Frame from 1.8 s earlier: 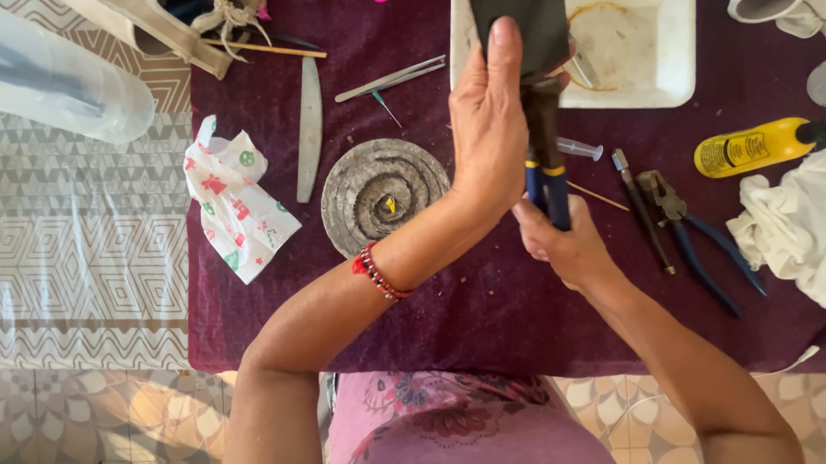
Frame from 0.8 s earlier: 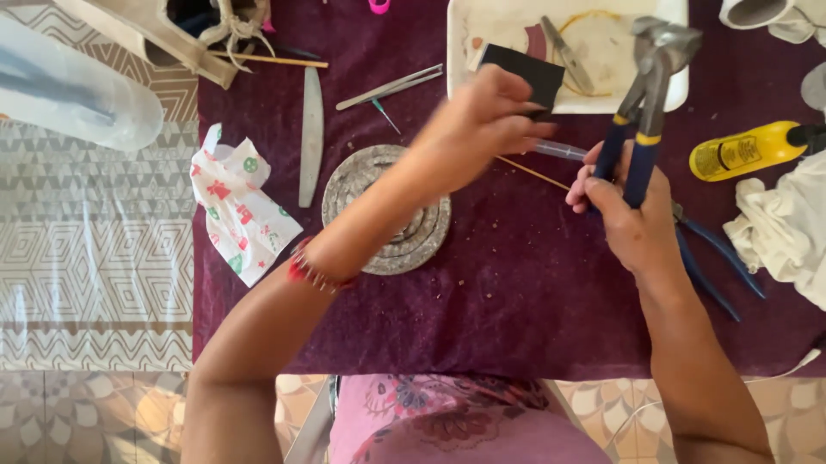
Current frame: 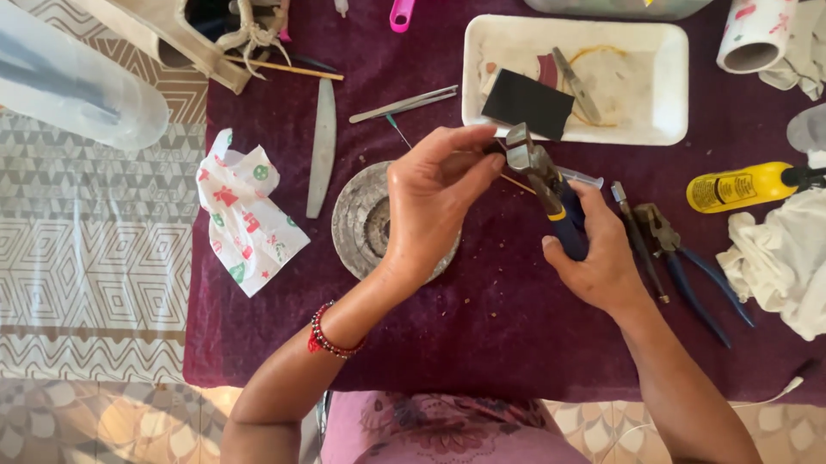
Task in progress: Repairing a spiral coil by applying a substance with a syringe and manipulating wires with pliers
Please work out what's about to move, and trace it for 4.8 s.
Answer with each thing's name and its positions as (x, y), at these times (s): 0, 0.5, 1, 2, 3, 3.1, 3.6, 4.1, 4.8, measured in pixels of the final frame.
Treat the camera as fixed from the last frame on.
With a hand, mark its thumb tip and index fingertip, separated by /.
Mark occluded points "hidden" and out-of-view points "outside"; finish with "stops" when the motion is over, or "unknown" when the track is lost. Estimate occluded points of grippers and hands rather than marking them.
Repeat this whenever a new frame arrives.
blue-handled tile nippers: (552, 200) (546, 199) (564, 181) (556, 200) (546, 210) (547, 209) (524, 214) (500, 222) (499, 223)
small black piece: (497, 146) (494, 150) (499, 163) (498, 149) (497, 156) (497, 156) (481, 149) (468, 154) (460, 153)
left hand: (503, 160)/(494, 129) (497, 162)/(493, 136) (493, 163)/(501, 146) (491, 155)/(495, 135) (501, 164)/(498, 149) (499, 162)/(497, 150) (458, 143)/(504, 124) (444, 144)/(478, 136) (444, 136)/(475, 135)
right hand: (548, 232)/(557, 183) (548, 241)/(545, 209) (551, 228)/(551, 203) (554, 239)/(553, 196) (547, 245)/(546, 203) (546, 245)/(544, 209) (511, 268)/(502, 253) (489, 282)/(479, 275) (490, 289)/(475, 273)

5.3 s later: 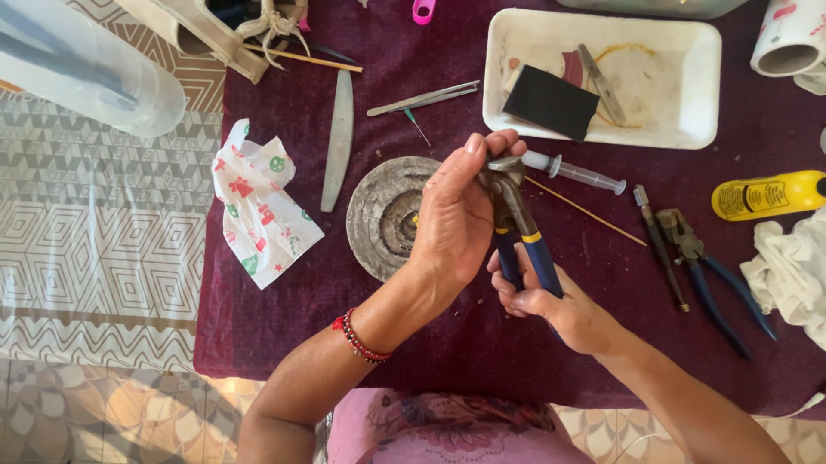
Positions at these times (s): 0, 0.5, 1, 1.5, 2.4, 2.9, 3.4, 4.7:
right hand: (510, 303)/(495, 282) (511, 293)/(495, 282) (513, 301)/(497, 283) (517, 303)/(496, 285) (514, 299)/(496, 283) (520, 311)/(496, 290) (522, 310)/(495, 286) (529, 302)/(506, 293)

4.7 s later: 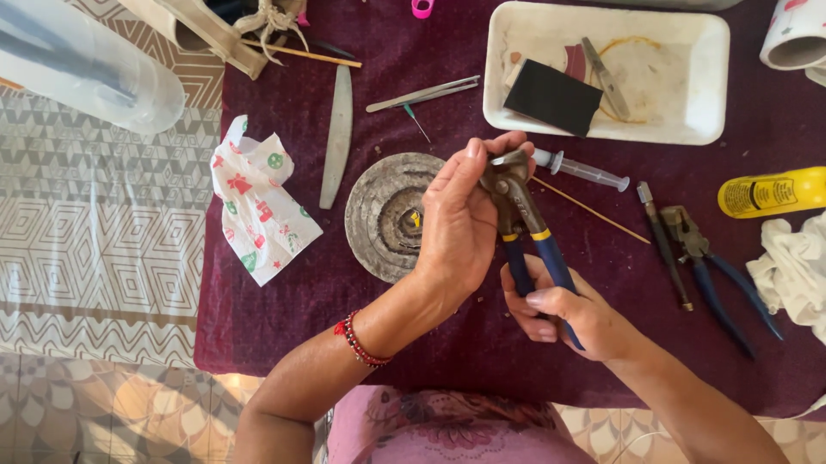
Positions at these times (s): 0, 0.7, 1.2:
blue-handled tile nippers: (525, 232) (549, 236) (559, 229)
left hand: (475, 145)/(501, 145) (363, 98)/(380, 124) (392, 148)/(392, 161)
right hand: (530, 302)/(506, 292) (535, 302)/(518, 284) (540, 296)/(524, 276)

